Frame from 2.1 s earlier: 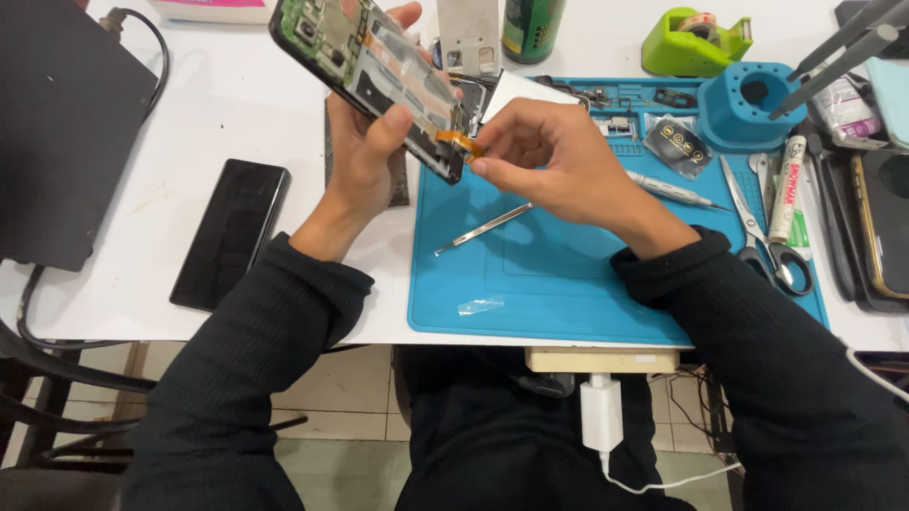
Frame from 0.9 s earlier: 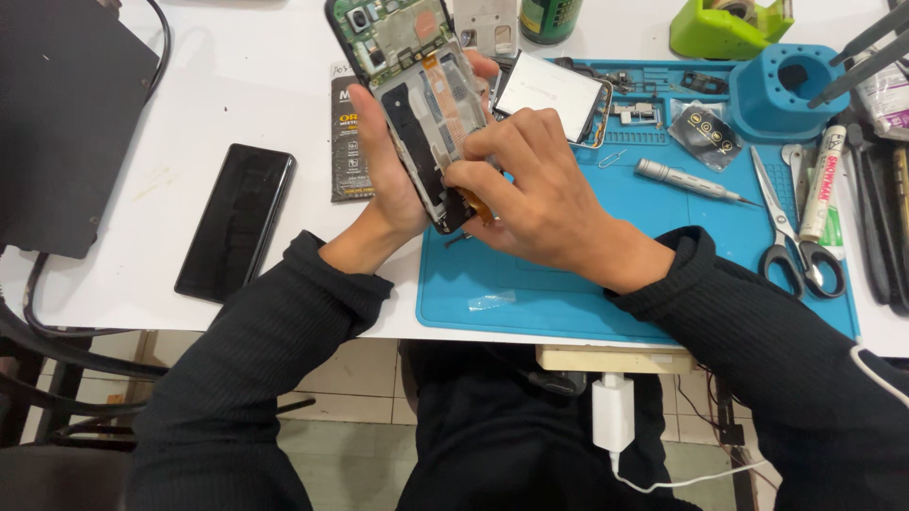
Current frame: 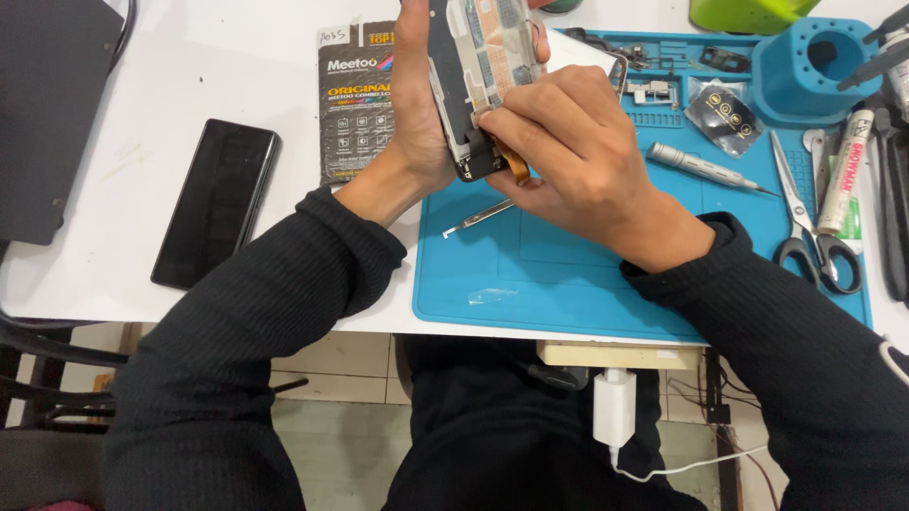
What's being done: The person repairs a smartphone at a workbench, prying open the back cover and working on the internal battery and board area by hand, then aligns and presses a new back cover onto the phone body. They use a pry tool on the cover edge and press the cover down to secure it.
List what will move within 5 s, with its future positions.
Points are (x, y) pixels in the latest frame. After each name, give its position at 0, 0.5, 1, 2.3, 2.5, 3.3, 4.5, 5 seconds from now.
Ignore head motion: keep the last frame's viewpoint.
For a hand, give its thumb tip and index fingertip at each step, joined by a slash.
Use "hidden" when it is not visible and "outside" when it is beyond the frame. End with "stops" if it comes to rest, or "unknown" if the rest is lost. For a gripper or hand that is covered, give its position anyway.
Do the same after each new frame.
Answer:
opened smartphone body: (486, 71) (479, 51) (481, 65) (442, 74) (448, 87) (506, 160) (508, 171) (507, 172)
green phone motherboard: hidden hidden hidden (402, 21) (425, 34) (496, 85) (508, 90) (508, 92)
left hand: (396, 19)/(518, 35) outside/(499, 12) outside outside/(419, 18) outside/(435, 35) (444, 12)/(537, 65) (442, 2)/(557, 57) (435, 9)/(569, 63)
right hand: (503, 151)/(489, 115) (507, 124)/(512, 87) (505, 126)/(507, 93) (503, 160)/(490, 126) (488, 201)/(495, 125) (494, 154)/(504, 83) (500, 142)/(511, 46) (527, 137)/(529, 42)

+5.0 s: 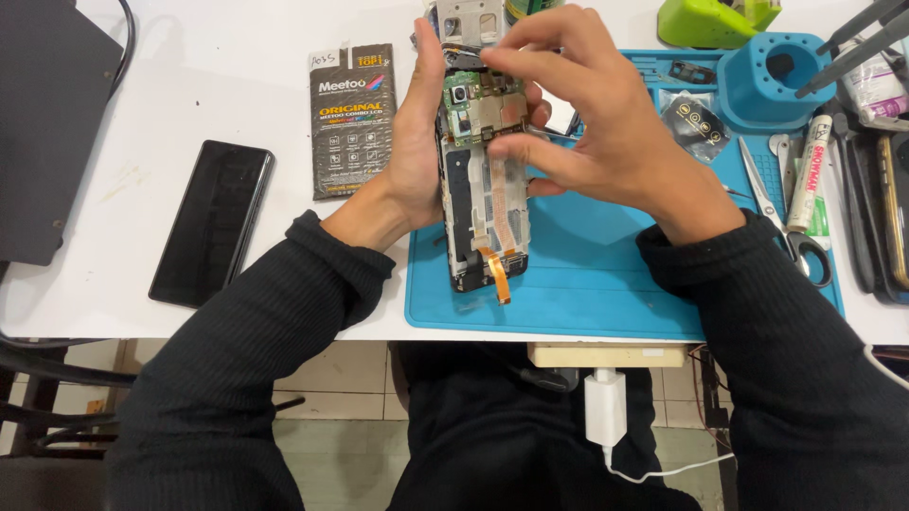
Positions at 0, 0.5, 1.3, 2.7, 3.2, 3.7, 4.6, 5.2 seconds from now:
opened smartphone body: (486, 182) (488, 183) (482, 187) (503, 141) (517, 151) (478, 164) (488, 175) (486, 174)
green phone motherboard: (483, 108) (497, 102) (487, 114) (485, 75) (501, 87) (468, 98) (497, 108) (491, 101)
left hand: (412, 36)/(538, 80) (425, 40)/(553, 102) (411, 37)/(541, 77) (506, 74)/(530, 17) (513, 75)/(539, 36) (393, 32)/(502, 31) (442, 37)/(520, 60) (484, 88)/(516, 50)
right hand: (503, 149)/(498, 63) (498, 121)/(510, 76) (502, 134)/(503, 82) (522, 75)/(498, 71) (533, 71)/(516, 75) (516, 96)/(521, 34) (502, 143)/(509, 78) (495, 161)/(501, 93)

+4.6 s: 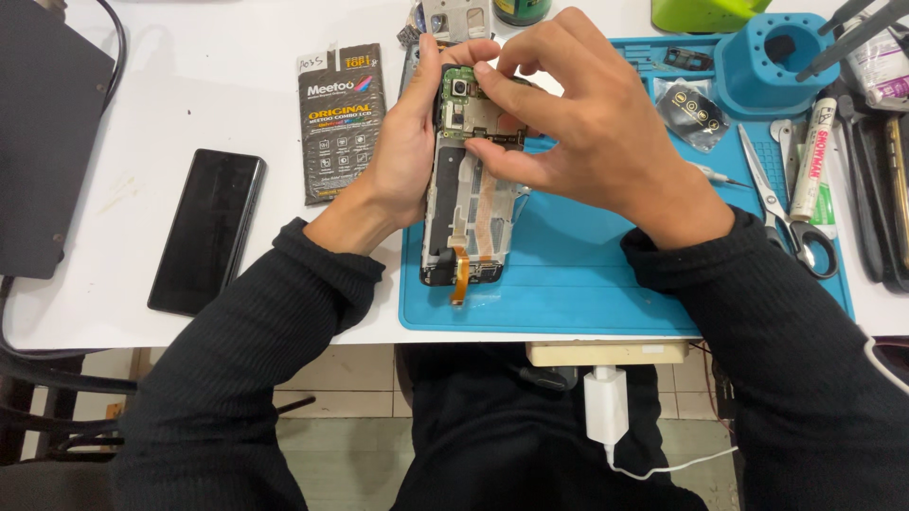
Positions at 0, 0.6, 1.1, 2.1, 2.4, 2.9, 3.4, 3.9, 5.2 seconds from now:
opened smartphone body: (473, 176) (471, 174) (465, 164) (462, 149) (467, 155) (461, 148) (468, 111) (561, 233) (553, 263)
green phone motherboard: (477, 108) (471, 101) (456, 87) (450, 77) (451, 80) (444, 75) (426, 65) (493, 246) (491, 271)
left hand: (419, 37)/(500, 57) (465, 87)/(497, 46) (445, 63)/(478, 28) (476, 71)/(486, 16) (479, 82)/(493, 14) (469, 75)/(489, 14) (370, 33)/outside (488, 210)/(454, 188) (474, 335)/(467, 238)
right hand: (484, 143)/(485, 77) (478, 161)/(478, 93) (483, 138)/(488, 125) (506, 94)/(501, 80) (503, 99)/(488, 77) (494, 100)/(503, 42) (466, 193)/(499, 73) (593, 287)/(543, 184) (569, 307)/(529, 213)

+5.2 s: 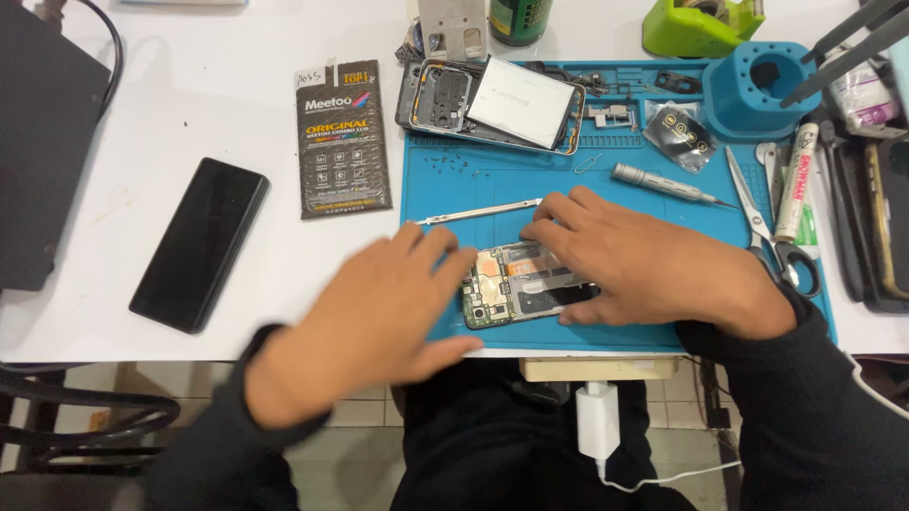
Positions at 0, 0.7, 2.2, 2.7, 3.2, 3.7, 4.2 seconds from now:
left hand: (470, 352)/(464, 257) (506, 340)/(456, 260) (498, 323)/(467, 253) (502, 319)/(478, 252) (496, 314)/(472, 252) stops
right hand: (563, 324)/(525, 232) (529, 318)/(509, 231) (521, 319)/(515, 287) (535, 299)/(519, 270) (518, 287)/(518, 262) (514, 273)/(518, 259) (517, 275)/(524, 263)

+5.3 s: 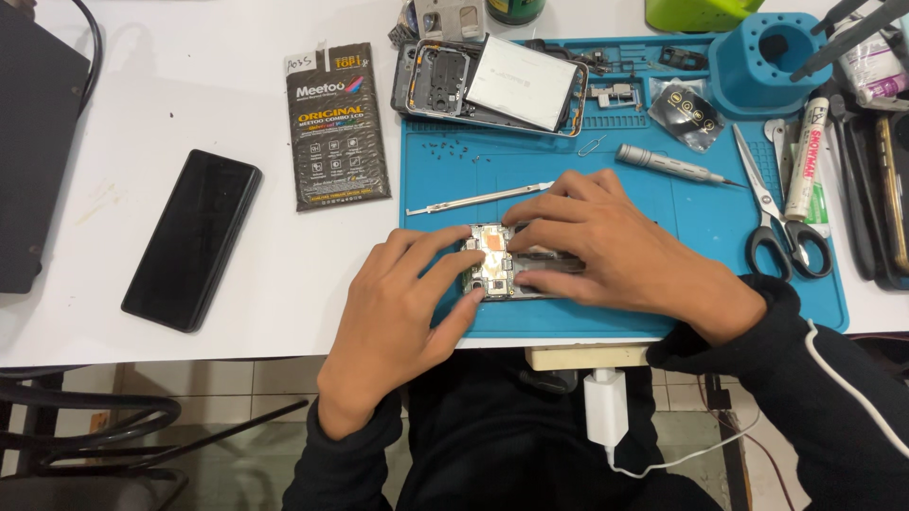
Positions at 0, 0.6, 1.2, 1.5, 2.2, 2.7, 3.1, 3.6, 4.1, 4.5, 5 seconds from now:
opened smartphone body: (548, 261) (551, 262) (548, 262) (551, 261) (550, 261) (558, 258) (573, 276) (554, 277) (532, 268) stops
green phone motherboard: (489, 261) (489, 262) (487, 261) (487, 260) (491, 263) (496, 265) (497, 275) (473, 269) (462, 248) (460, 242) (462, 238)
left hand: (476, 298)/(476, 255) (477, 289)/(477, 261) (478, 290)/(479, 243) (485, 306)/(475, 265) (522, 313)/(493, 239) (521, 305)/(502, 238) (541, 364)/(499, 279) (510, 337)/(467, 250) (495, 289)/(461, 223) (492, 268)/(460, 221) (491, 261)/(461, 222)
right hand: (522, 287)/(515, 252) (519, 284)/(521, 256) (515, 285)/(514, 250) (516, 284)/(510, 249) (605, 242)/(591, 223) (609, 314)/(609, 260) (631, 335)/(637, 282) (615, 342)/(616, 291) (592, 314)/(591, 288) (593, 299)/(587, 285) (610, 321)/(587, 289)

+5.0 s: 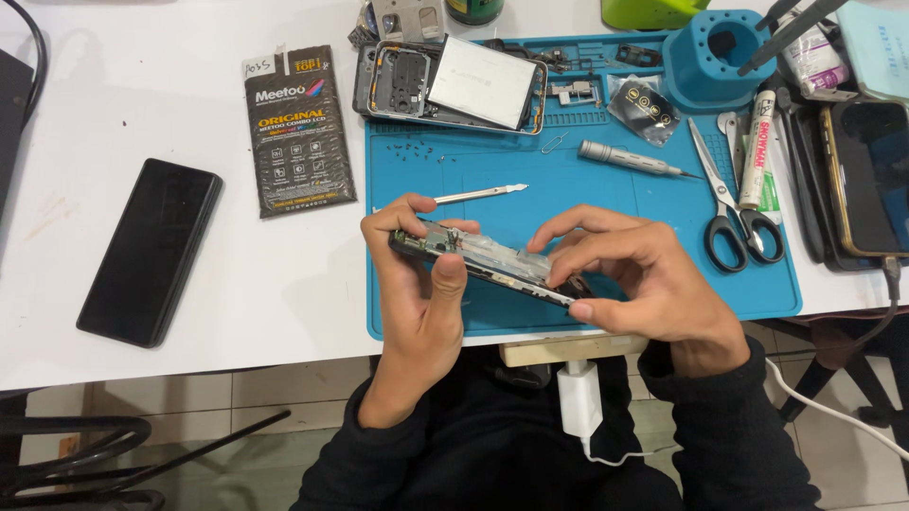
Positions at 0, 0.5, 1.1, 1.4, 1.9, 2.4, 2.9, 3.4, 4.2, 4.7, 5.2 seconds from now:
opened smartphone body: (490, 264) (489, 262) (485, 261) (483, 261) (509, 256) (539, 268) (514, 296) (523, 322) (493, 259) (493, 237) (493, 228)
metal pry tool: (454, 197) (454, 197) (454, 197) (454, 197) (454, 197) (454, 197) (454, 197) (442, 200) (566, 188) (545, 186) (536, 178)
green phone motherboard: (426, 238) (425, 237) (423, 239) (420, 239) (438, 263) (456, 271) (451, 308) (465, 351) hidden hidden hidden
left hand: (453, 260)/(425, 223) (451, 265)/(424, 220) (448, 263)/(421, 220) (444, 267)/(416, 224) (453, 277)/(437, 257) (435, 288)/(446, 266) (431, 307)/(451, 295) (460, 346)/(466, 339) (439, 261)/(426, 250) (456, 268)/(428, 216) (468, 277)/(420, 203)
right hand: (573, 314)/(551, 284) (568, 316)/(549, 285) (567, 305)/(549, 278) (562, 306)/(545, 280) (599, 250)/(574, 247) (611, 305)/(598, 245) (596, 298)/(570, 253) (448, 221)/(438, 190) (535, 251)/(526, 202) (524, 221)/(520, 200) (519, 203)/(509, 187)

